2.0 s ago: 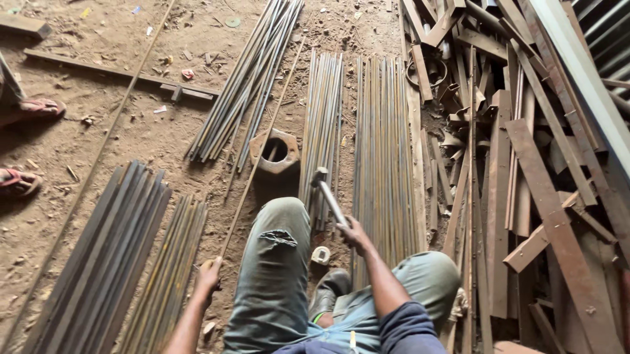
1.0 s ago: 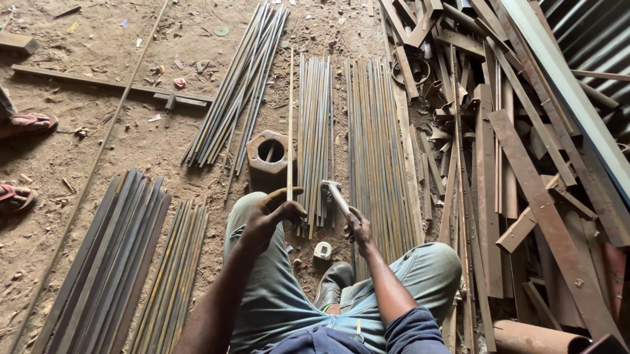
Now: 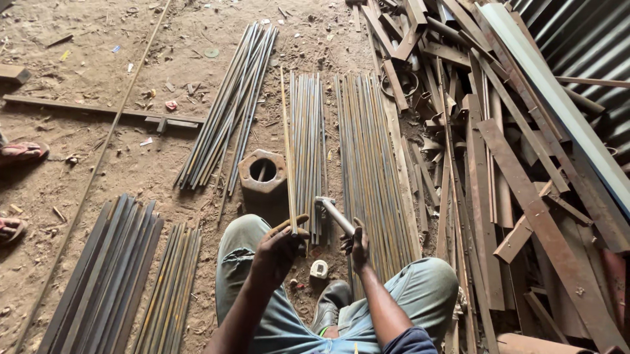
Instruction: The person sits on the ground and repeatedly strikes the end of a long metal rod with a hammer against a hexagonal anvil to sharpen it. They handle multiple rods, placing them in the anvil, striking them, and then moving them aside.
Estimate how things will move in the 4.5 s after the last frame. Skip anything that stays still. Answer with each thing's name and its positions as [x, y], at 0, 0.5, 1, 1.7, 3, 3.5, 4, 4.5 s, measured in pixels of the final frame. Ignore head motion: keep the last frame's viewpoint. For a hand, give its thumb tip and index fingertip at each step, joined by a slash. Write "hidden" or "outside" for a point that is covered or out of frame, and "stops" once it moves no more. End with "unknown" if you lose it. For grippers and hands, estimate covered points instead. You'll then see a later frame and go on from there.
long thin metal rod: [288, 152] [288, 141] [295, 131] [297, 132] [274, 138] [260, 141] [289, 142] [292, 139]
left hand: [288, 228]/[303, 218] [291, 211]/[310, 195] [306, 193]/[322, 178] [305, 195]/[323, 181] [262, 213]/[279, 199] [245, 220]/[267, 206] [291, 222]/[311, 211] [298, 216]/[319, 212]
right hand: [359, 227]/[356, 217] [361, 227]/[358, 216] [359, 228]/[356, 219] [356, 229]/[354, 220] [381, 179]/[356, 162] [350, 156]/[321, 142] [342, 249]/[344, 243] [341, 247]/[339, 239]

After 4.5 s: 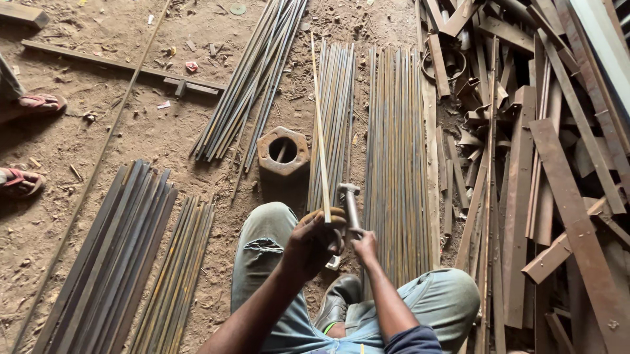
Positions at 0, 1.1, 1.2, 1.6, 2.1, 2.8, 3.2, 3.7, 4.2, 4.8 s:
metal-handled hammer: [352, 210] hidden hidden hidden hidden [365, 212] [360, 199] [356, 149] [332, 156] [317, 180]
long thin metal rod: [320, 130] [336, 123] [337, 124] [336, 129] [328, 121] [290, 148] [289, 182] [291, 177] [293, 168] [285, 153]
left hand: [319, 214]/[341, 211] [348, 183]/[377, 194] [345, 179]/[375, 192] [343, 167]/[370, 189] [338, 163]/[361, 177] [277, 234]/[284, 244] [258, 307]/[261, 316] [270, 259]/[275, 269] [264, 270]/[267, 272] [268, 227]/[272, 232]
right hand: [352, 239]/[352, 230] [374, 181]/[375, 182] [379, 180]/[370, 177] [397, 176]/[378, 167] [368, 193]/[368, 189] [358, 233]/[367, 217] [355, 235]/[357, 235] [359, 199]/[357, 206] [338, 194]/[341, 188] [324, 207]/[331, 207]

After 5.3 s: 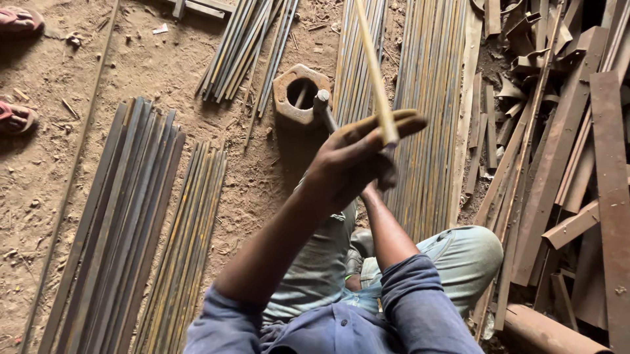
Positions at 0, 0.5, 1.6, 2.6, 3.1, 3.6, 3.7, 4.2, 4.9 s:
metal-handled hammer: [330, 120] [334, 131] [333, 128] [349, 103] [333, 129] [330, 134] [332, 132] [334, 120] [329, 122]
long thin metal rod: [367, 44] [385, 36] [311, 93] [308, 82] [308, 82] [315, 84] [327, 68] [385, 38] [384, 46]
left hand: [371, 137]/[402, 115] [389, 106]/[414, 121] [282, 187]/[287, 200] [297, 130]/[298, 147] [294, 135]/[295, 147] [301, 186]/[311, 189] [318, 162]/[335, 167] [390, 93]/[414, 110] [386, 104]/[412, 114]
right hand: [353, 146]/[367, 139] [386, 120]/[406, 123] [341, 159]/[347, 160] [353, 141]/[351, 148] [342, 156]/[346, 167] [338, 156]/[342, 165] [340, 155]/[346, 160] [376, 116]/[397, 117] [348, 150]/[351, 149]

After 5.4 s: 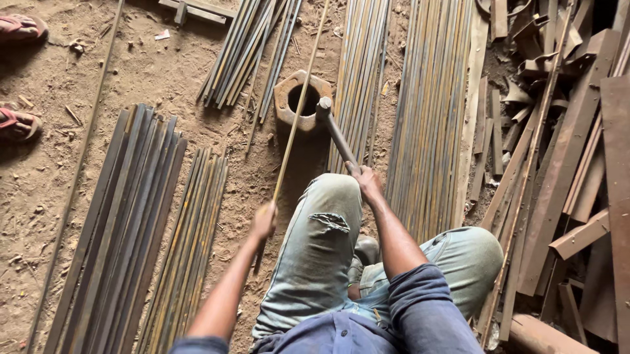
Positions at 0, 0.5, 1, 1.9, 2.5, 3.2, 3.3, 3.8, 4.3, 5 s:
metal-handled hammer: [339, 138] [339, 136] [341, 110] [355, 58] [308, 148] hidden hidden hidden [319, 211] [319, 211]
long thin metal rod: [300, 106] [310, 109] [301, 124] [275, 173] [231, 223] [155, 264] [159, 264] hidden hidden hidden
left hand: [274, 201]/[277, 214] [286, 182]/[289, 186] [259, 211]/[259, 209] [225, 276]/[222, 276] [217, 291]/[213, 298] outside outside [175, 221]/[154, 216] [363, 200]/[360, 174] [354, 201]/[352, 174]
right hand: [349, 163]/[353, 178] [351, 164]/[353, 179] [364, 151]/[361, 163] [368, 93]/[360, 102] [343, 173]/[342, 173] [322, 215]/[320, 215] [321, 216]/[320, 216] [327, 183]/[335, 180] [380, 227]/[378, 229] [380, 212]/[384, 212]

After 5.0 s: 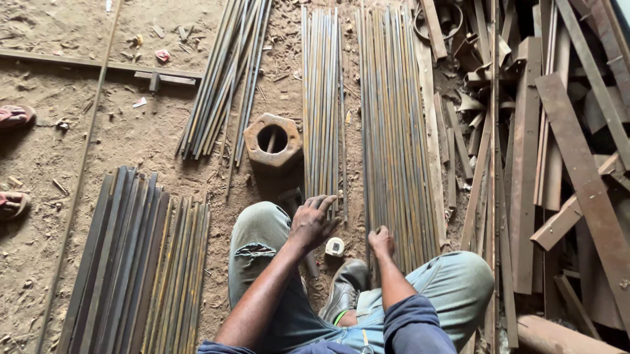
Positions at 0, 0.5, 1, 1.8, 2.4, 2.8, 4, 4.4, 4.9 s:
metal-handled hammer: [300, 236] [300, 236] [300, 236] [300, 236] [315, 231] [318, 200] [338, 214] stops
long thin metal rod: [365, 133] [364, 111] [318, 118] [320, 99] [314, 92] [301, 109] [307, 112] stops
left hand: [339, 220]/[333, 195] [336, 218]/[332, 200] [337, 220]/[327, 225] [330, 184]/[346, 160] [323, 175]/[338, 150] [309, 187]/[326, 165] [312, 192]/[343, 163] [319, 189]/[343, 162] [321, 187]/[343, 161]
right hand: [373, 227]/[377, 227] [365, 207]/[359, 219] [328, 184]/[324, 191] [315, 255]/[314, 237] [310, 233]/[309, 223] [328, 224]/[329, 217] [342, 229]/[351, 209] [350, 214]/[344, 224] [344, 218]/[348, 218]

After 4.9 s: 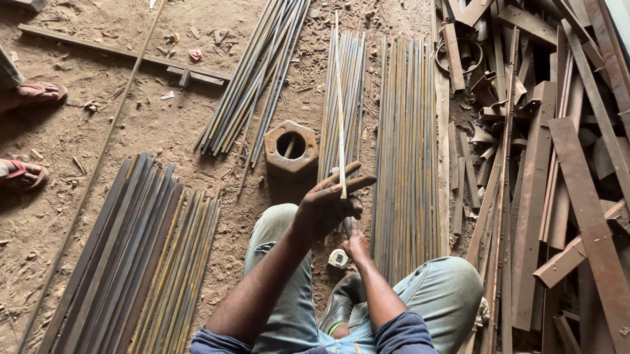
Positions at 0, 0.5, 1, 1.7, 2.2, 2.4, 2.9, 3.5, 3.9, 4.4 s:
long thin metal rod: [340, 108] [342, 108] [345, 106] [345, 104] [336, 104] [337, 105] [339, 104] [342, 96] [345, 75] [338, 82]
left hand: [337, 185]/[358, 165] [338, 187]/[359, 167] [342, 184]/[358, 162] [343, 175]/[353, 155] [338, 178]/[347, 158] [332, 173]/[347, 159] [339, 180]/[352, 161] [343, 180]/[361, 159] [358, 141]/[387, 120] [352, 137]/[376, 131]
right hand: [348, 225]/[351, 226] [349, 226]/[350, 231] [346, 240]/[356, 216] [346, 238]/[351, 230] [347, 241]/[355, 213] [346, 241]/[354, 212] [345, 241]/[355, 211] [346, 235]/[351, 225] [346, 238]/[357, 217] [338, 240]/[343, 239]

